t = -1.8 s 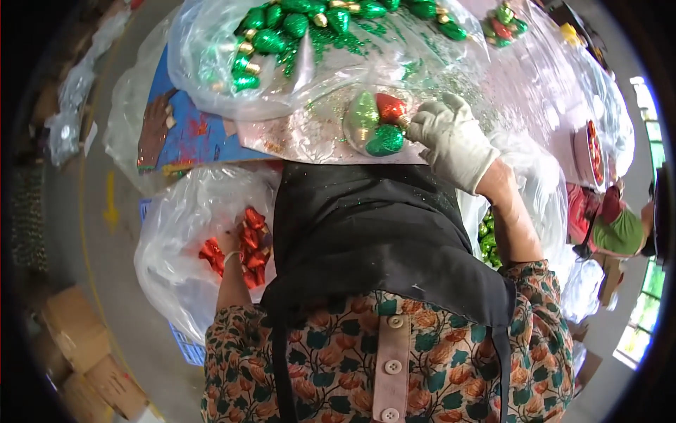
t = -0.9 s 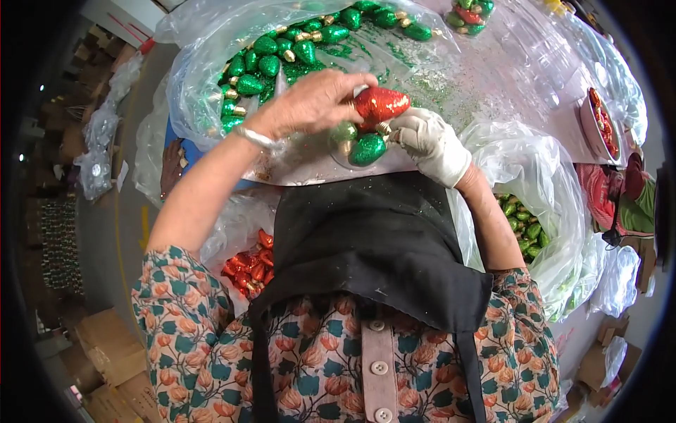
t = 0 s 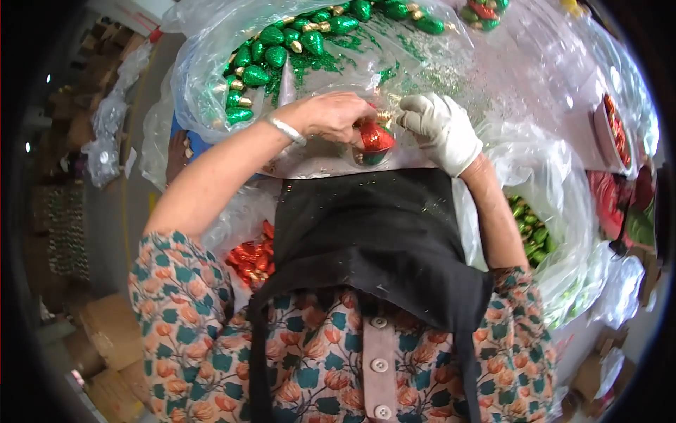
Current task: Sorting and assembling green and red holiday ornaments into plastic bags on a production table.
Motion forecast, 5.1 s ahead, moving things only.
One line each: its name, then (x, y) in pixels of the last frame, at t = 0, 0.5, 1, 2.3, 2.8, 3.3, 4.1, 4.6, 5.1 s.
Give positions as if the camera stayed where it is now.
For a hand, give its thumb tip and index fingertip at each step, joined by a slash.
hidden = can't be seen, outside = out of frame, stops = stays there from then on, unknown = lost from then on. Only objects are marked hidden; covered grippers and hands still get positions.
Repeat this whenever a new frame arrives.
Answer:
clear plastic tub: (369, 135) (369, 134) (371, 135) (357, 133) (348, 138) (348, 133) (364, 134) (361, 134) (354, 136)
red glitter bulb ornament: (375, 137) (376, 135) (368, 149) (369, 149) (377, 154) hidden hidden hidden hidden
lime green glitter bulb ornament: hidden hidden hidden (552, 180) (359, 117) (365, 119) (375, 123) stops
dark green glitter bulb ornament: hidden hidden hidden hidden hidden hidden (315, 32) (348, 104) (354, 116)
left hand: (351, 141)/(365, 122) (365, 159)/(371, 125) (357, 164)/(374, 130) (355, 165)/(357, 156) (360, 165)/(359, 157) (358, 162)/(364, 150) (359, 164)/(375, 141) (358, 159)/(385, 135) (361, 161)/(384, 141)
right hand: (416, 125)/(410, 119) (408, 126)/(404, 120) (398, 131)/(395, 121) (548, 180)/(567, 182) (351, 116)/(358, 95) (364, 114)/(371, 103) (314, 36)/(314, 21) (375, 105)/(342, 90) (364, 112)/(345, 99)

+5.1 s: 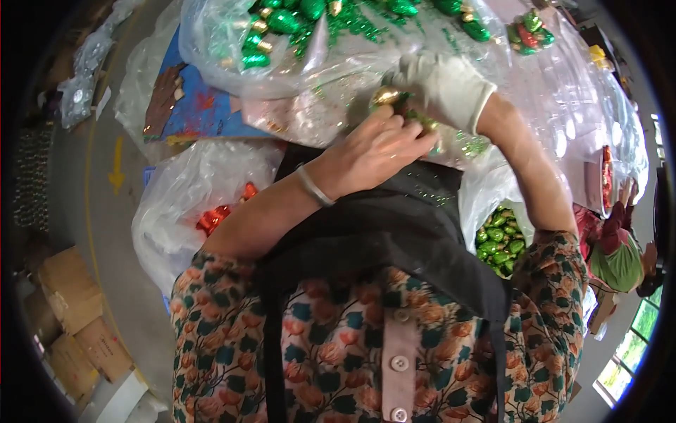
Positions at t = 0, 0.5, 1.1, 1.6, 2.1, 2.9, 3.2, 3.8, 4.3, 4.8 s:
clear plastic tub: (401, 118) (402, 118) (404, 117) (390, 117) (390, 108) (385, 109) (385, 107) (384, 102) stops
red glitter bulb ornament: hidden hidden (410, 131) (383, 122) stops
lime green glitter bulb ornament: (417, 116) (419, 108) (420, 98) (403, 93) stops
dark green glitter bulb ornament: (397, 96) (396, 90) (394, 86) (385, 97) (374, 96) (367, 88) (369, 92) (373, 86) stops
left hand: (401, 146)/(432, 133) (406, 150)/(428, 138) (394, 140)/(405, 124) (377, 100)/(386, 83) (407, 163)/(425, 128) (405, 156)/(423, 138) (407, 154)/(423, 139) (399, 149)/(420, 133) (400, 141)/(420, 126) (396, 143)/(409, 134)
right hand: (415, 97)/(399, 77) (408, 103)/(398, 88) (437, 120)/(439, 112) (422, 108)/(422, 98) (418, 87)/(417, 83) (393, 64)/(393, 62) (376, 76)/(376, 64) (395, 75)/(392, 66) (401, 80)/(394, 68) (406, 72)/(405, 65)

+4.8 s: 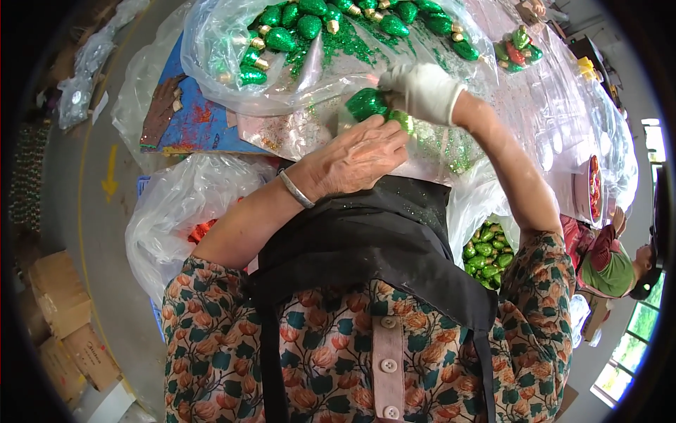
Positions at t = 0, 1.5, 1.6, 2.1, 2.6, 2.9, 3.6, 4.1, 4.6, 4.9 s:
clear plastic tub: (376, 116) (366, 139) (369, 138) (373, 140) (360, 128) (363, 129) (366, 134) (362, 130) (340, 141) (352, 130)
dark green glitter bulb ornament: (369, 105) hidden hidden hidden (333, 117) stops
red glitter bulb ornament: hidden hidden hidden hidden hidden hidden (404, 86) (373, 88) (344, 101) (350, 98)
left hand: (385, 161)/(397, 151) (363, 120)/(372, 103) (367, 117)/(377, 100) (360, 113)/(376, 90) (229, 253)/(225, 246) (235, 241)/(225, 231) (399, 94)/(397, 59) (375, 102)/(382, 74) (348, 117)/(344, 80) (354, 121)/(350, 85)
right hand: (396, 92)/(395, 84) (389, 142)/(390, 128) (392, 139)/(393, 127) (390, 144)/(385, 121) (383, 129)/(369, 82) (386, 135)/(374, 83) (396, 155)/(400, 129) (392, 165)/(399, 147) (386, 141)/(384, 126) (336, 31)/(315, 18)

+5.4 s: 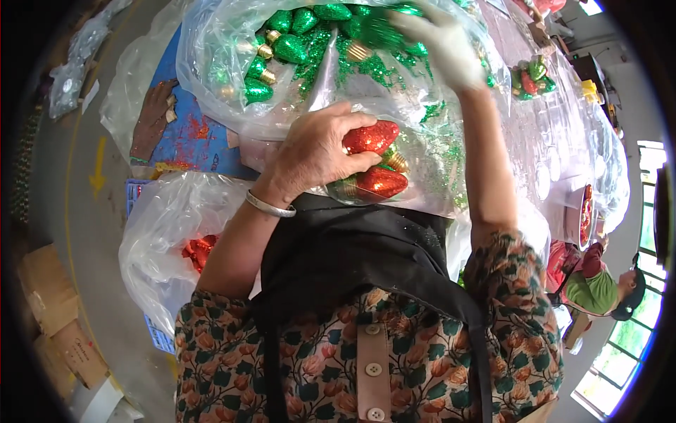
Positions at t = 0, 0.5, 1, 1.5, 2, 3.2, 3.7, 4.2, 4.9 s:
clear plastic tub: (369, 172) (369, 174) (362, 162) (343, 134) (352, 129) (365, 130) (355, 129) (353, 130) (366, 121)
red glitter bulb ornament: (371, 137) (373, 130) (370, 117) (339, 92) (361, 73) (355, 86) (344, 81) (351, 78) (374, 68)
dark green glitter bulb ornament: (375, 31) (436, 151) (415, 175) (430, 141) hidden (422, 124) stops
lime green glitter bulb ornament: hidden hidden hidden hidden hidden (520, 223) (361, 107) (354, 114) (364, 96)
left hand: (374, 158)/(371, 120) (378, 150)/(374, 113) (368, 131)/(372, 93) (333, 104)/(350, 78) (347, 106)/(368, 84) (350, 98)/(370, 70) (340, 93)/(353, 66) (334, 85)/(359, 65) (359, 102)/(366, 72)
right hand: (389, 30)/(389, 10) (415, 132)/(419, 112) (406, 167)/(412, 157) (386, 126)/(387, 117) (389, 138)/(386, 127) (517, 227)/(520, 213) (370, 115)/(356, 84) (360, 126)/(360, 88) (389, 107)/(401, 83)

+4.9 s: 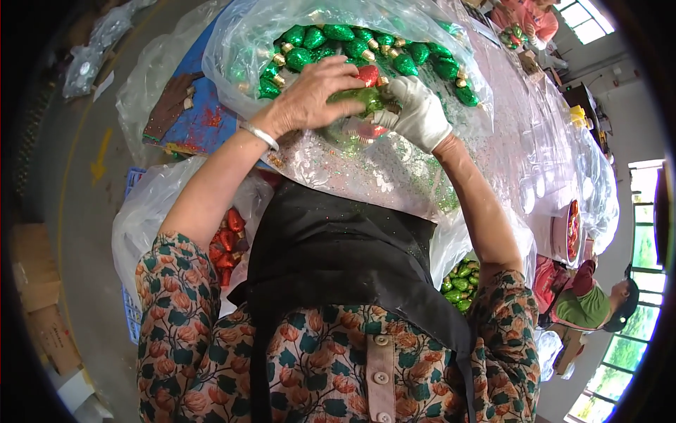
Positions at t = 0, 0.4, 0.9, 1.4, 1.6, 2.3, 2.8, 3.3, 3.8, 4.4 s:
clear plastic tub: (357, 121) (365, 121) (373, 121) (361, 122) (359, 113) (358, 118) (351, 115) (362, 118) (361, 122) (366, 127)
red glitter bulb ornament: (367, 76) (369, 75) (379, 69) (361, 74) (358, 68) (357, 72) (352, 72) hidden hidden hidden
dark green glitter bulb ornament: (400, 107) (400, 107) (406, 109) (394, 85) (393, 78) hidden hidden (389, 78) (396, 89) (404, 101)
lime green glitter bulb ornament: (357, 100) (367, 100) (370, 105) (364, 106) (362, 97) (359, 100) (352, 104) (371, 109) (371, 109) (370, 115)
left hand: (352, 103)/(360, 80) (362, 111)/(365, 82) (372, 120)/(383, 91) (365, 119)/(369, 86) (365, 114)/(369, 80) (349, 114)/(351, 85) (348, 112)/(352, 90) (372, 93)/(381, 68) (374, 98)/(377, 67) (371, 102)/(375, 72)
right hand: (377, 109)/(388, 90) (399, 98)/(402, 89) (382, 90)/(397, 86) (380, 91)/(392, 88) (379, 78)/(387, 73) (381, 108)/(382, 87) (360, 103)/(359, 90) (380, 86)/(387, 71) (379, 84)/(389, 66) (407, 128)/(409, 123)

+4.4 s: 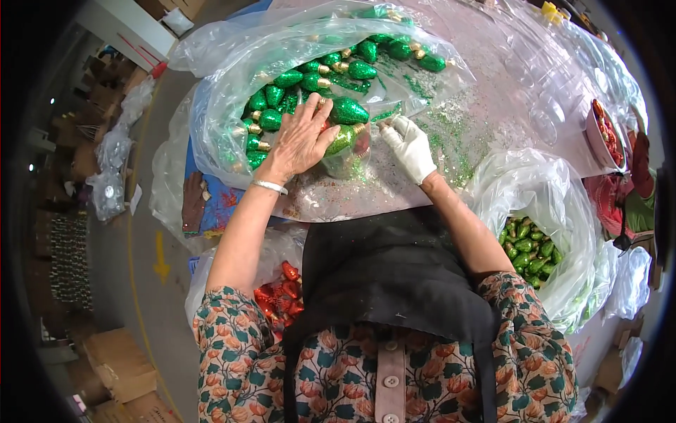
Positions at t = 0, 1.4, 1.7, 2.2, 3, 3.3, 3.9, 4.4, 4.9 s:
clear plastic tub: (343, 150) (358, 148) (360, 143) (400, 133) (460, 99) (481, 28) outside outside outside
red glitter bulb ornament: hidden (335, 118) (341, 110) (375, 104) (375, 104) (375, 104) (375, 104) hidden hidden
clear plastic tub: hidden hidden hidden hidden hidden hidden hidden (518, 63) (460, 84)
left hand: (333, 128)/(325, 99) (348, 125)/(344, 108) (345, 125)/(341, 120) (342, 133)/(341, 120) (388, 145)/(384, 124) (373, 181)/(364, 156) (374, 197)/(372, 181) (376, 191)/(374, 169) (373, 180)/(364, 159)
right hand: (379, 130)/(381, 124) (380, 138)/(385, 126) (381, 134)/(382, 125) (426, 128)/(430, 123) (496, 99)/(501, 94) (494, 26)/(500, 24) outside (513, 40)/(525, 37) (475, 63)/(460, 52)

